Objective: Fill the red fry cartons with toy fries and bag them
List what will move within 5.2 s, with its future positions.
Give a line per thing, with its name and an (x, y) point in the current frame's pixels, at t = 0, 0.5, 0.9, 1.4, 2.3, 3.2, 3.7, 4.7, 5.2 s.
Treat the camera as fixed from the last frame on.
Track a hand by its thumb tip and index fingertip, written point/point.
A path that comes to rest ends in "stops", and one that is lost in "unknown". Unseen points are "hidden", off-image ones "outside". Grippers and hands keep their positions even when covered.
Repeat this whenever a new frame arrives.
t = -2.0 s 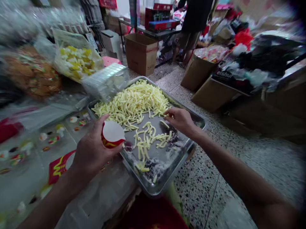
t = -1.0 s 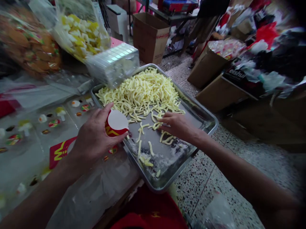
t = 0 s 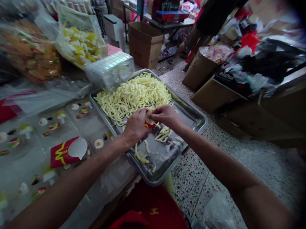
red fry carton: (150, 122) (147, 113) (142, 114) (136, 119) (118, 109) (133, 137) (155, 113) (136, 120) (139, 128)
bunch of yellow toy fries: (149, 120) (145, 115) (138, 117) (131, 114) (117, 107) hidden hidden (132, 117) (138, 125)
left hand: (152, 126)/(150, 111) (150, 120)/(145, 104) (145, 123)/(140, 105) (140, 127)/(134, 114) (129, 116)/(118, 96) (136, 140)/(133, 119) (156, 119)/(154, 107) (143, 126)/(134, 107) (144, 134)/(140, 115)
right hand: (150, 118)/(151, 119) (153, 105)/(151, 103) (155, 112)/(151, 113) (141, 117)/(141, 119) (136, 132)/(141, 131) (148, 129)/(151, 130) (155, 120)/(153, 124) (156, 141)/(155, 139) (152, 114)/(155, 115)

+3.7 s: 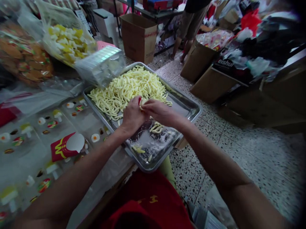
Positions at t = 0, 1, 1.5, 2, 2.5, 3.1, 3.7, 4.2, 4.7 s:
red fry carton: (142, 104) (120, 110) (126, 119) (123, 121) hidden hidden hidden hidden hidden
red fry carton: (67, 146) (67, 146) (67, 146) (67, 146) (67, 146) (67, 146) (67, 146) (64, 146) (82, 138)
bunch of yellow toy fries: hidden (122, 110) (129, 118) (62, 158) outside hidden hidden hidden hidden
left hand: (147, 111)/(144, 99) (133, 118)/(124, 100) (136, 126)/(131, 108) (134, 125)/(128, 108) outside outside unknown
right hand: (145, 111)/(143, 116) (149, 132)/(148, 131) (142, 106)/(146, 106) (128, 123)/(127, 127) (18, 199)/outside unknown

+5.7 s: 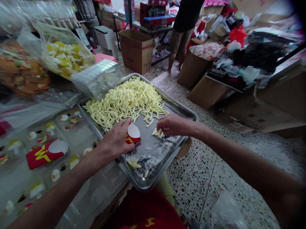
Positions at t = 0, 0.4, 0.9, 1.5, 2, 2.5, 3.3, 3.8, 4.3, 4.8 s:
red fry carton: (133, 135) (140, 137) (145, 139) (138, 132) (129, 134) (142, 137) (132, 134) (136, 134) (143, 135) (113, 138)
bunch of yellow toy fries: (158, 133) (156, 134) (148, 133) (137, 131) hidden hidden (131, 133) (136, 133) (143, 132) (116, 131)
left hand: (133, 142)/(132, 119) (137, 145)/(140, 125) (145, 144)/(145, 126) (139, 141)/(138, 117) (130, 140)/(128, 119) (143, 143)/(146, 126) (135, 142)/(135, 120) (139, 142)/(137, 119) (143, 138)/(145, 122) (124, 139)/(111, 119)
right hand: (165, 128)/(158, 131) (162, 133)/(161, 135) (146, 135)/(145, 138) (150, 121)/(147, 117) (148, 122)/(146, 123) (145, 138)/(139, 138) (167, 117)/(167, 116) (156, 120)/(154, 121) unknown

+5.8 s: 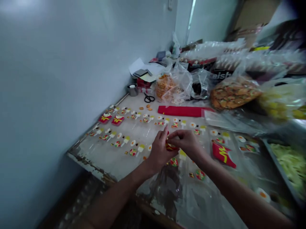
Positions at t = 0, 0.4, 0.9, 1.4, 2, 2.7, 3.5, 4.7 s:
red fry carton: (171, 143) (130, 118) (129, 124) (140, 121) hidden hidden hidden hidden
red fry carton: (223, 155) (223, 155) (223, 155) (222, 151) (234, 149) (258, 170) (299, 195) outside
left hand: (177, 151)/(170, 125) (124, 127)/(122, 115) unknown
right hand: (168, 141)/(168, 139) (132, 118)/(130, 116) (127, 123)/(127, 123) (228, 150)/(231, 156) (244, 152)/(240, 153) outside outside outside

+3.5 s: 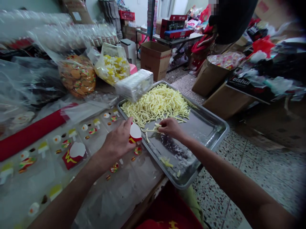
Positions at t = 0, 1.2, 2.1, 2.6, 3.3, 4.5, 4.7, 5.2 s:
red fry carton: (135, 134) (145, 115) (119, 123) (131, 129) (163, 103) (144, 116) (150, 120) (164, 124)
bunch of yellow toy fries: (157, 128) hidden (117, 124) (129, 129) hidden (142, 114) (149, 118) (164, 118)
left hand: (136, 141)/(134, 118) (150, 122)/(149, 101) (128, 132)/(120, 112) (134, 137)/(134, 114) (167, 109)/(163, 87) (152, 122)/(145, 102) (154, 127)/(151, 107) (168, 130)/(162, 111)
right hand: (159, 129)/(160, 131) (143, 111)/(140, 106) (151, 139)/(149, 139) (148, 138)/(146, 141) (164, 96)/(163, 93) (168, 123)/(169, 126) (168, 128)/(167, 130) (166, 121)/(166, 117)

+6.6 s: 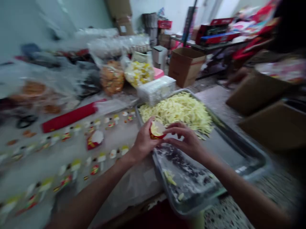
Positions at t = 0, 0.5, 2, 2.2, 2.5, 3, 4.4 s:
red fry carton: (157, 130) (74, 157) hidden hidden hidden hidden hidden
red fry carton: (95, 139) hidden (83, 135) (104, 142) (123, 148) (134, 138) (142, 147)
bunch of yellow toy fries: (156, 128) (73, 149) hidden hidden hidden hidden hidden
left hand: (168, 140)/(157, 116) (64, 170)/(50, 156) unknown
right hand: (166, 139)/(165, 134) (81, 151)/(89, 155) (79, 140)/(85, 141) (95, 164)/(100, 163) (156, 128)/(156, 127) (177, 134)/(174, 134) (172, 149)/(169, 151)

